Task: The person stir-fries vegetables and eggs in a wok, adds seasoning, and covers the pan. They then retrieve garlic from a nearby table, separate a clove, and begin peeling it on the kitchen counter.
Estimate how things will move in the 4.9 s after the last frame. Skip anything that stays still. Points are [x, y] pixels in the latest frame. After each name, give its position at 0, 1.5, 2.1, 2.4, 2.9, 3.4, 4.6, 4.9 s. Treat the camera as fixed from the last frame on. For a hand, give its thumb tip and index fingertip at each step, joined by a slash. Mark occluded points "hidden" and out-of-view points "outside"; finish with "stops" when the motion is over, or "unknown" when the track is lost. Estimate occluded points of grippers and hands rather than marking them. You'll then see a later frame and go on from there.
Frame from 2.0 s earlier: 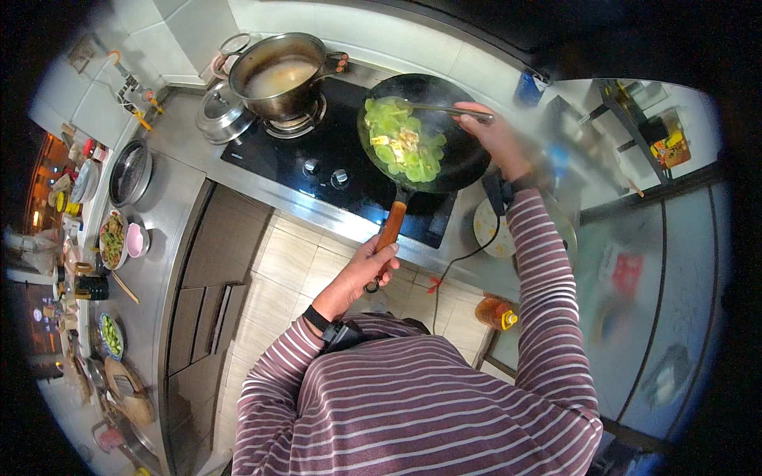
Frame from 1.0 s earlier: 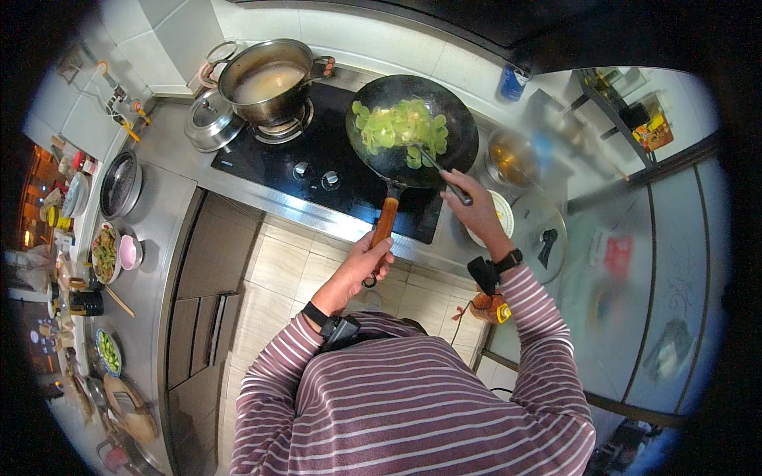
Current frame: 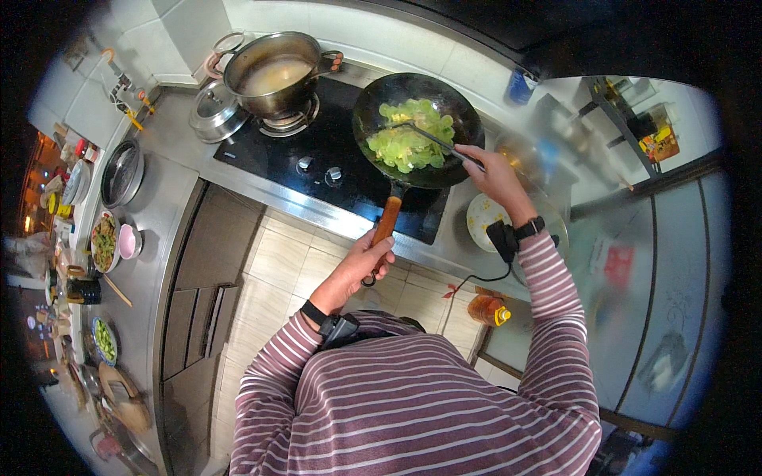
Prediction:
metal spatula: [431, 138] [454, 147] [471, 137] [469, 129] [452, 156] [388, 157] [391, 166] [393, 170]
left hand: [392, 239]/[392, 239] [387, 238]/[389, 240] [389, 238]/[389, 239] [386, 238]/[387, 238] [377, 227]/[375, 222] [396, 204]/[402, 206] [400, 199]/[391, 197] [402, 206]/[391, 204]
right hand: [467, 165]/[461, 149] [480, 176]/[476, 164] [492, 172]/[492, 163] [482, 163]/[483, 156] [460, 188]/[467, 167] [392, 226]/[418, 190] [557, 127]/[562, 121] [553, 121]/[559, 119]

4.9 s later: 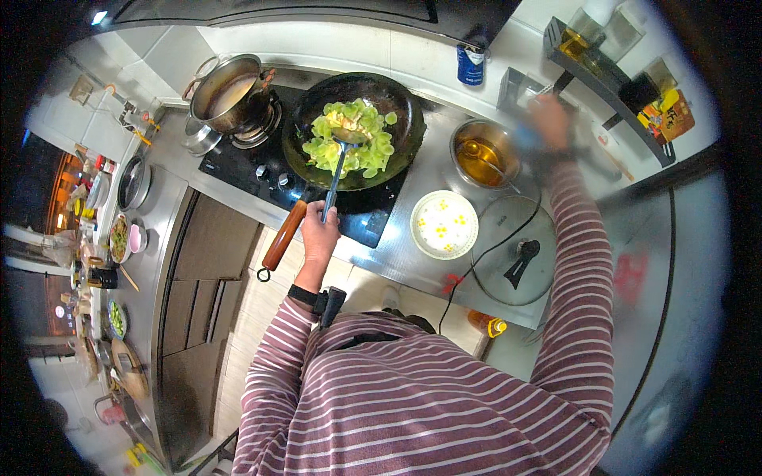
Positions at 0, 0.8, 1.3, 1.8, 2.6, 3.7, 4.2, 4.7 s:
clear plastic seasoning box: [529, 98] [457, 158] [390, 239] [390, 240] [383, 235] [369, 229] [361, 222] [381, 228]
small white seasoning spoon: hidden hidden hidden [407, 230] [410, 239] [396, 239] [392, 227] [396, 212]
left hand: [334, 208]/[327, 206] [336, 220]/[325, 200] [378, 270]/[383, 261] [391, 260]/[394, 262] [364, 260]/[370, 258] [355, 257]/[360, 260] [346, 249]/[353, 254] [367, 246]/[374, 256]
right hand: [529, 101]/[539, 98] [468, 191]/[475, 183] [388, 261]/[393, 255] [411, 234]/[416, 224] [418, 242]/[423, 242] [417, 239]/[414, 244] [410, 231]/[407, 235] [427, 222]/[423, 227]

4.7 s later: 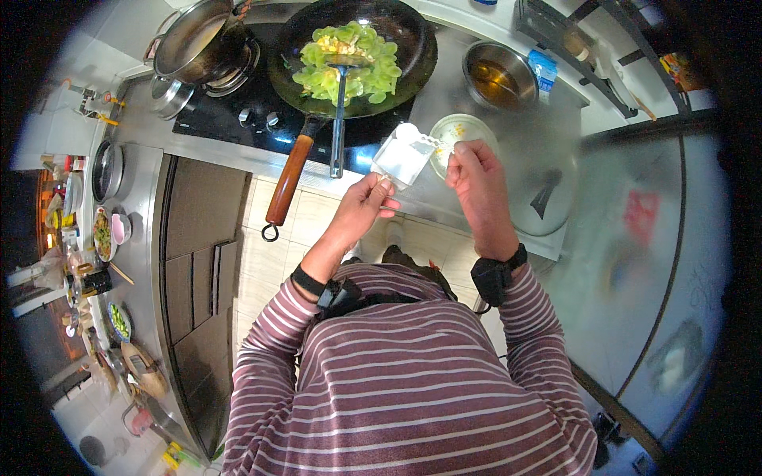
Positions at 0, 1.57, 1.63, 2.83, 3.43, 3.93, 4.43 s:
metal spatula: [341, 109] [341, 109] [341, 109] [308, 114] [307, 112] [299, 115] [318, 117]
small white seasoning spoon: [423, 138] [434, 124] [434, 122] [365, 44] [359, 48] [416, 94] [392, 75]
left hand: [386, 180]/[393, 191] [399, 185]/[384, 180] [386, 190]/[375, 184] [299, 164]/[308, 142] [295, 165]/[304, 142] [287, 163]/[298, 144] [301, 176]/[307, 150]
right hand: [461, 147]/[456, 153] [469, 136]/[467, 143] [468, 132]/[466, 138] [388, 44]/[388, 45] [381, 48]/[381, 50] [442, 101]/[441, 105] [419, 75]/[418, 79]

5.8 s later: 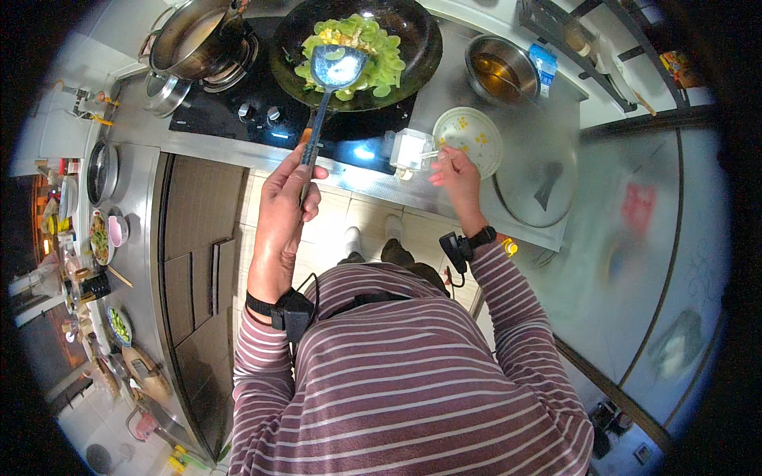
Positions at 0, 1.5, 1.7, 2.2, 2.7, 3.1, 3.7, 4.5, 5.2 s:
metal spatula: [319, 117] [331, 107] [332, 110] [349, 110] [373, 69] [368, 39] [433, 62] [433, 24] [360, 46]
clear plastic seasoning box: [411, 150] [564, 20] [559, 19] [551, 15] [551, 15] hidden hidden hidden hidden
small white seasoning spoon: [426, 155] [581, 16] [576, 13] hidden hidden hidden hidden hidden hidden
left hand: [305, 167]/[310, 144] [323, 151]/[325, 135] [330, 146]/[317, 128] [355, 143]/[337, 123] [341, 137]/[329, 110] [313, 179]/[307, 155] [319, 182]/[313, 152] [311, 185]/[306, 155] [312, 185]/[306, 155]
right hand: [442, 154]/[439, 152] [558, 27]/[554, 34] [550, 22]/[548, 27] [483, 77]/[479, 66] [383, 72]/[385, 66] [385, 40]/[381, 32] [464, 41]/[463, 56] [466, 23]/[462, 16] [383, 59]/[366, 46]

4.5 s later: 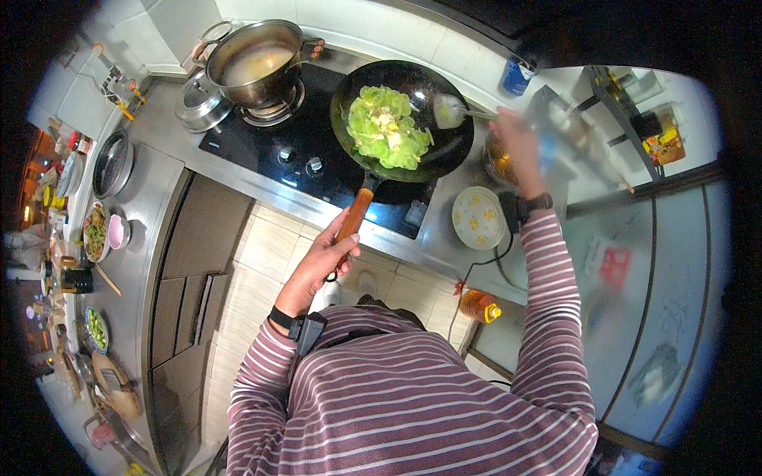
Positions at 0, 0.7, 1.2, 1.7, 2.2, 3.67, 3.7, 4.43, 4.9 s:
metal spatula: [473, 114] [426, 128] [416, 175] [478, 136] [436, 115] [437, 102] [433, 101] [436, 152] [414, 156]
right hand: [500, 119]/[496, 111] [442, 144]/[432, 129] [433, 193]/[423, 180] [506, 128]/[508, 137] [452, 121]/[449, 114] [474, 100]/[469, 94] [469, 98]/[462, 93] [464, 173]/[455, 158] [421, 177]/[413, 162]

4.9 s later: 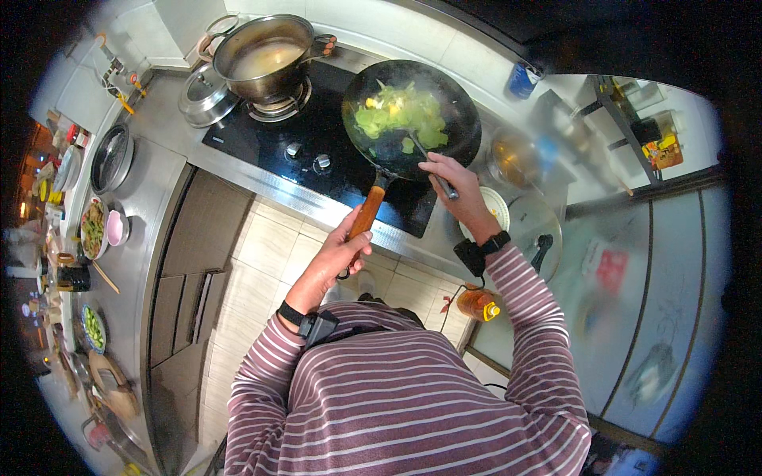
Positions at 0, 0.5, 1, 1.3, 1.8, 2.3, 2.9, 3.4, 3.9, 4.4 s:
metal spatula: [426, 156] [447, 125] [440, 114] [437, 123] [428, 118] [437, 109] [444, 114] [429, 119] [428, 144] [446, 140]
right hand: [432, 177]/[425, 162] [462, 135]/[459, 122] [449, 125]/[444, 113] [452, 132]/[445, 120] [441, 132]/[433, 120] [444, 123]/[437, 111] [453, 123]/[449, 111] [438, 130]/[429, 119] [447, 157]/[439, 146] [466, 152]/[463, 140]

